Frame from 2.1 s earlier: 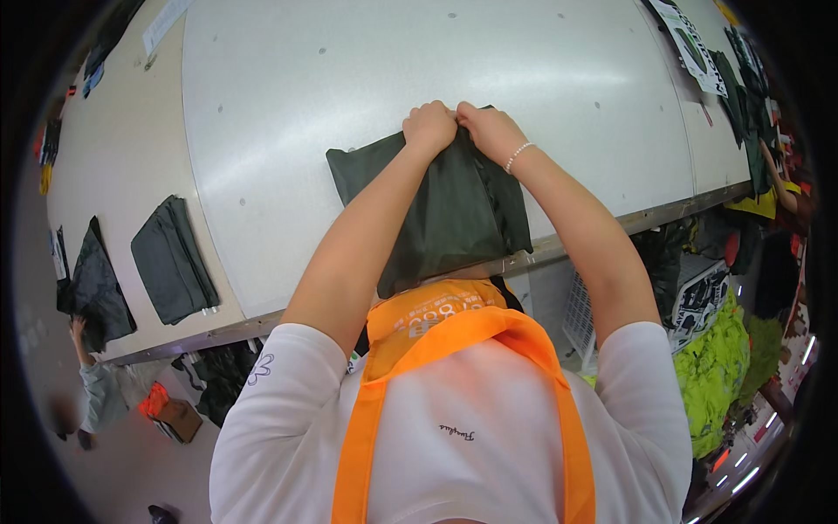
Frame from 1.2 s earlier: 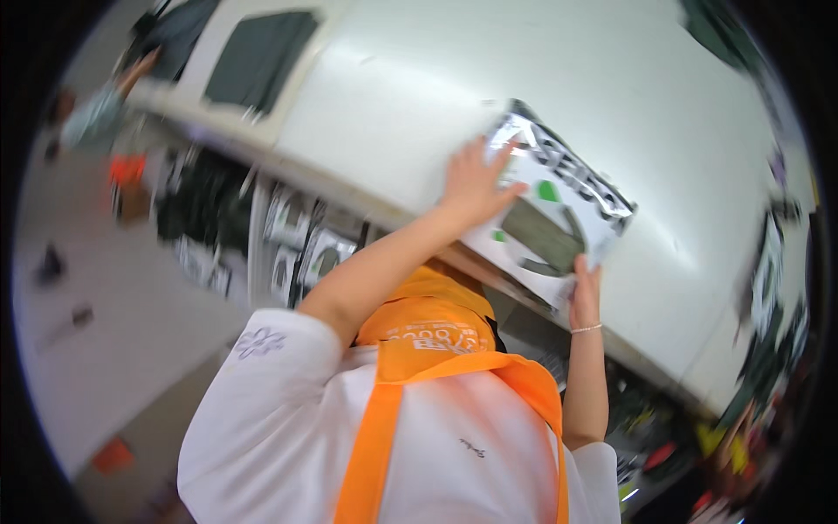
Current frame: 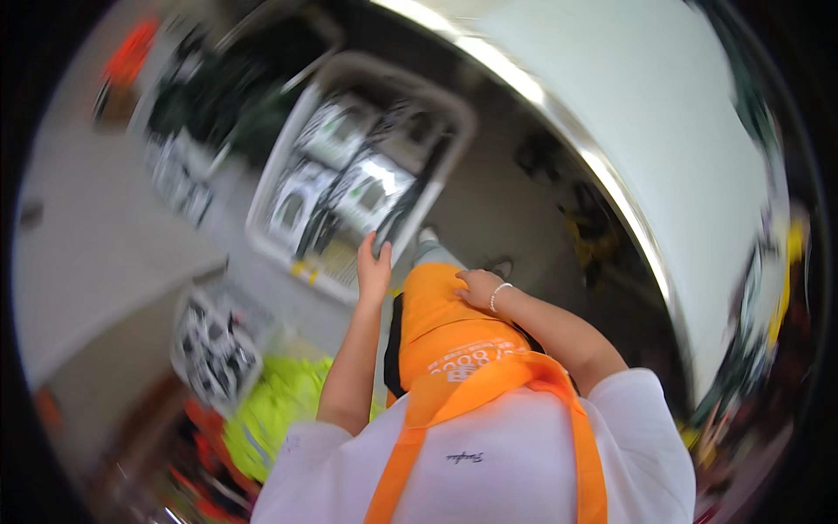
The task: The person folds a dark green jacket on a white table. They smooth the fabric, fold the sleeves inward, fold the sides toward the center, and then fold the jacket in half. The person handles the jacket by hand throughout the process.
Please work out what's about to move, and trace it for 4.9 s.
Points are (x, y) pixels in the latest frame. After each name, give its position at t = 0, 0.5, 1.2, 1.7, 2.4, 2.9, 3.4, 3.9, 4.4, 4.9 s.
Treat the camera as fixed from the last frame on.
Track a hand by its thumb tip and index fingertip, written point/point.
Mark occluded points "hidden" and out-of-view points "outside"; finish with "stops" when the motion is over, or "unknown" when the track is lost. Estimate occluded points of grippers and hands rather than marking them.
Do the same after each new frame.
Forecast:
dark green hooded jacket: hidden hidden (558, 427) (616, 521) hidden (698, 460) (703, 503) hidden (756, 230) (691, 204)
left hand: (385, 245)/(373, 233) (613, 271)/(634, 253) (672, 313)/(700, 313) (670, 364)/(697, 353) (665, 523)/(697, 501) (712, 502)/(745, 483) (749, 413)/(749, 410) unknown
right hand: (456, 291)/(459, 274) (527, 362)/(523, 360) (552, 419)/(552, 417) outside unknown

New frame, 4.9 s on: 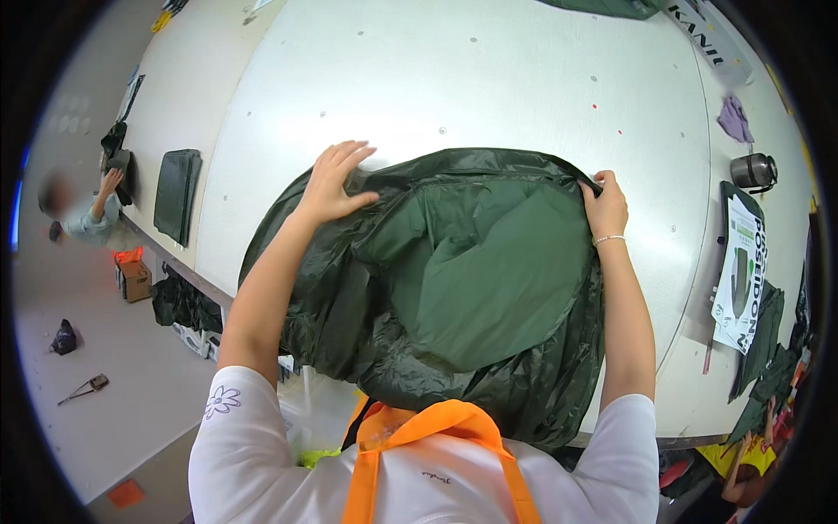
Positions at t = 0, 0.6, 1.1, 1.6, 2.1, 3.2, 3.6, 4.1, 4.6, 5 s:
dark green hooded jacket: (432, 288) (429, 288) (395, 312) (407, 310) (410, 301) (403, 297) (463, 289) (484, 284) (483, 273) (485, 273)
small pink thread snips: (707, 359) (707, 359) (707, 359) (707, 359) (707, 359) (707, 359) (707, 359) (703, 339) (614, 225) (602, 208)
left hand: (368, 176)/(360, 154) (354, 212)/(350, 206) (440, 327)/(452, 311) (389, 351)/(423, 341) (377, 280)/(377, 273) (357, 249)/(346, 232) (358, 199)/(352, 186) (575, 212)/(584, 195) (577, 197)/(580, 190) (570, 205)/(567, 192)
right hand: (582, 183)/(599, 179) (478, 306)/(481, 293) (469, 304)/(474, 278) (456, 284)/(456, 278) (569, 297)/(577, 282) (438, 320)/(446, 288) (529, 324)/(529, 310) (699, 342)/(706, 340) (599, 230)/(608, 225) (588, 215)/(595, 212)

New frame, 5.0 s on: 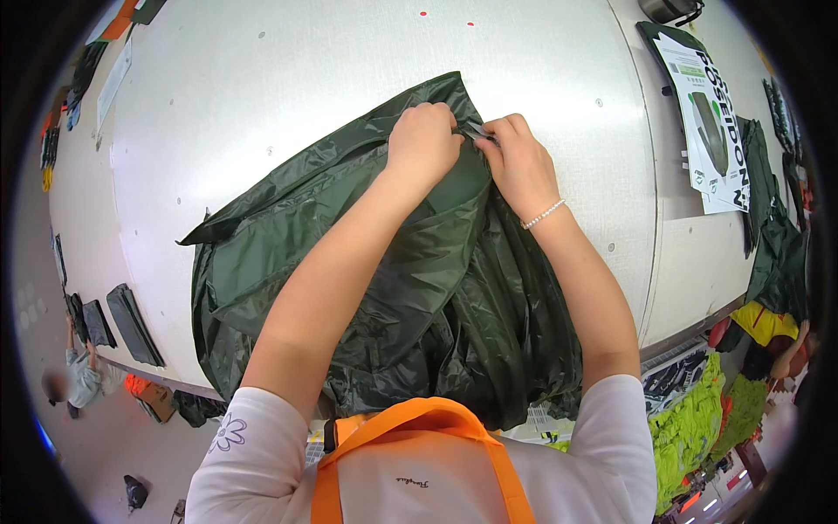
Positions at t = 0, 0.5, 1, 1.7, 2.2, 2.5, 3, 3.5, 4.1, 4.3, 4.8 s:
dark green hooded jacket: (399, 262) (400, 262) (398, 260) (399, 259) (395, 262) (350, 286) (324, 347) (294, 387) (323, 345) (323, 344) (329, 332)
small pink thread snips: (482, 132) (487, 135) (510, 134) (488, 138) (481, 128) (582, 160) (627, 247) (627, 247) (627, 247) (627, 247) (633, 218)
left hand: (457, 140)/(446, 127) (456, 127)/(450, 112) (468, 126)/(467, 121) (459, 123)/(459, 117) (459, 123)/(457, 118) (361, 352)/(362, 352) (233, 341)/(235, 338) (275, 278)/(243, 258) (373, 265)/(376, 240) (365, 261)/(370, 239) (346, 192)/(332, 177)
right hand: (480, 143)/(489, 134) (482, 143)/(489, 132) (486, 137)/(490, 137) (480, 148)/(494, 138) (480, 137)/(493, 134) (578, 160)/(587, 151) (516, 209)/(521, 203) (376, 276)/(351, 245) (412, 357)/(371, 319) (437, 278)/(429, 243) (633, 219)/(634, 200)

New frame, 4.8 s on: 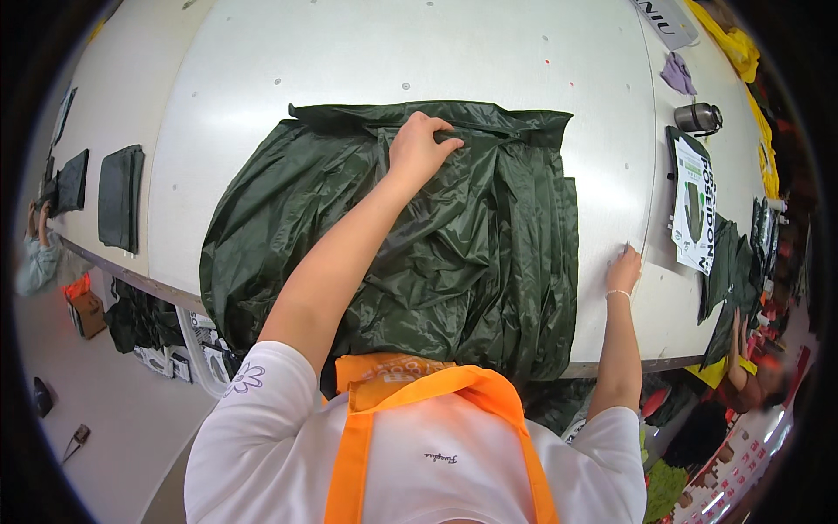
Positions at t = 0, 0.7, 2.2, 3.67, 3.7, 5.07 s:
dark green hooded jacket: (406, 242) (387, 232) (383, 235) (362, 222) (362, 222) (399, 248)
small pink thread snips: (627, 250) (465, 140) (451, 133) (416, 89) (449, 88) (606, 267)
left hand: (458, 144)/(447, 130) (457, 139)/(453, 131) (457, 141)/(455, 135) (347, 160)/(346, 158) (341, 200)/(335, 201) (418, 183)/(436, 189)
right hand: (623, 256)/(627, 243) (481, 146)/(496, 146) (471, 146)/(482, 138) (435, 98)/(448, 93) (466, 103)/(478, 99) (441, 213)/(451, 225)

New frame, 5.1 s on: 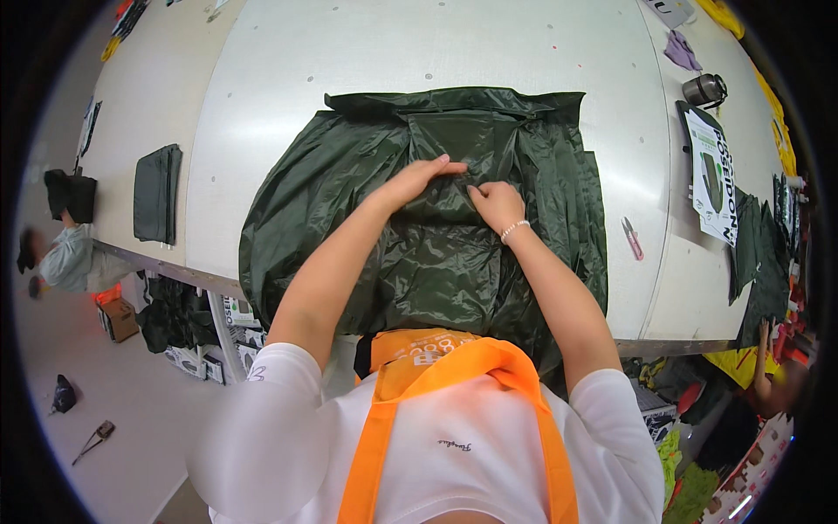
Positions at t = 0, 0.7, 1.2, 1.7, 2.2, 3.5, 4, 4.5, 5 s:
dark green hooded jacket: (432, 223) (435, 223) (429, 222) (430, 221) (437, 214) (429, 208) (433, 209) (439, 210) (452, 205)
left hand: (447, 160)/(463, 167) (442, 188)/(436, 184) (446, 177)/(447, 173) (448, 155)/(446, 144) (431, 109)/(427, 103) (410, 79)/(412, 76) (425, 108)/(433, 97) (501, 142)/(493, 110) (526, 139)/(517, 112)
right hand: (470, 190)/(481, 203) (460, 190)/(466, 187) (461, 178)/(460, 173) (465, 161)/(461, 148) (466, 140)/(463, 131) (466, 99)/(469, 98) (466, 103)/(470, 104) (502, 123)/(504, 116) (542, 116)/(537, 108)

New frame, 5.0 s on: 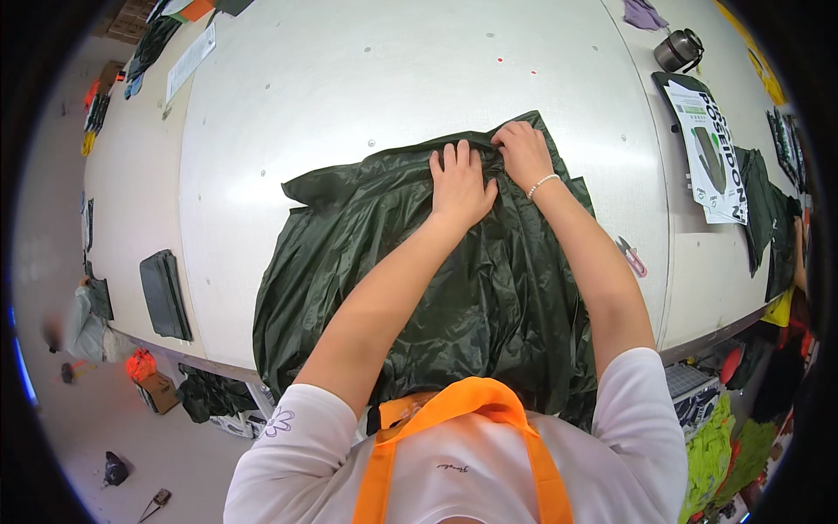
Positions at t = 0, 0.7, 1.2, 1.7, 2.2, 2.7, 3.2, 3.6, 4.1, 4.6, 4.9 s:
dark green hooded jacket: (432, 269) (434, 277) (437, 269) (432, 274) (434, 280) (418, 306) (407, 335) (406, 342) (404, 345) stops
small pink thread snips: (631, 257) (631, 257) (631, 257) (631, 257) (631, 257) (589, 215) (307, 331) (304, 362) (321, 342) (315, 360) (317, 359)
left hand: (492, 179)/(475, 151) (486, 150)/(475, 157) (483, 145)/(479, 153) (385, 164)/(381, 171) (316, 217)/(285, 208) (313, 255)/(295, 270) (328, 308)/(317, 312) (326, 310)/(318, 298) (316, 316)/(312, 304) (324, 323)/(313, 311) (322, 321)/(313, 307)
right hand: (505, 146)/(496, 138) (502, 139)/(500, 133) (502, 146)/(499, 141) (526, 143)/(525, 141) (622, 223)/(626, 205) (571, 212)/(577, 201) (321, 291)/(319, 284) (321, 315)/(316, 303) (347, 312)/(360, 287) (337, 326)/(350, 302) (338, 320)/(350, 301)

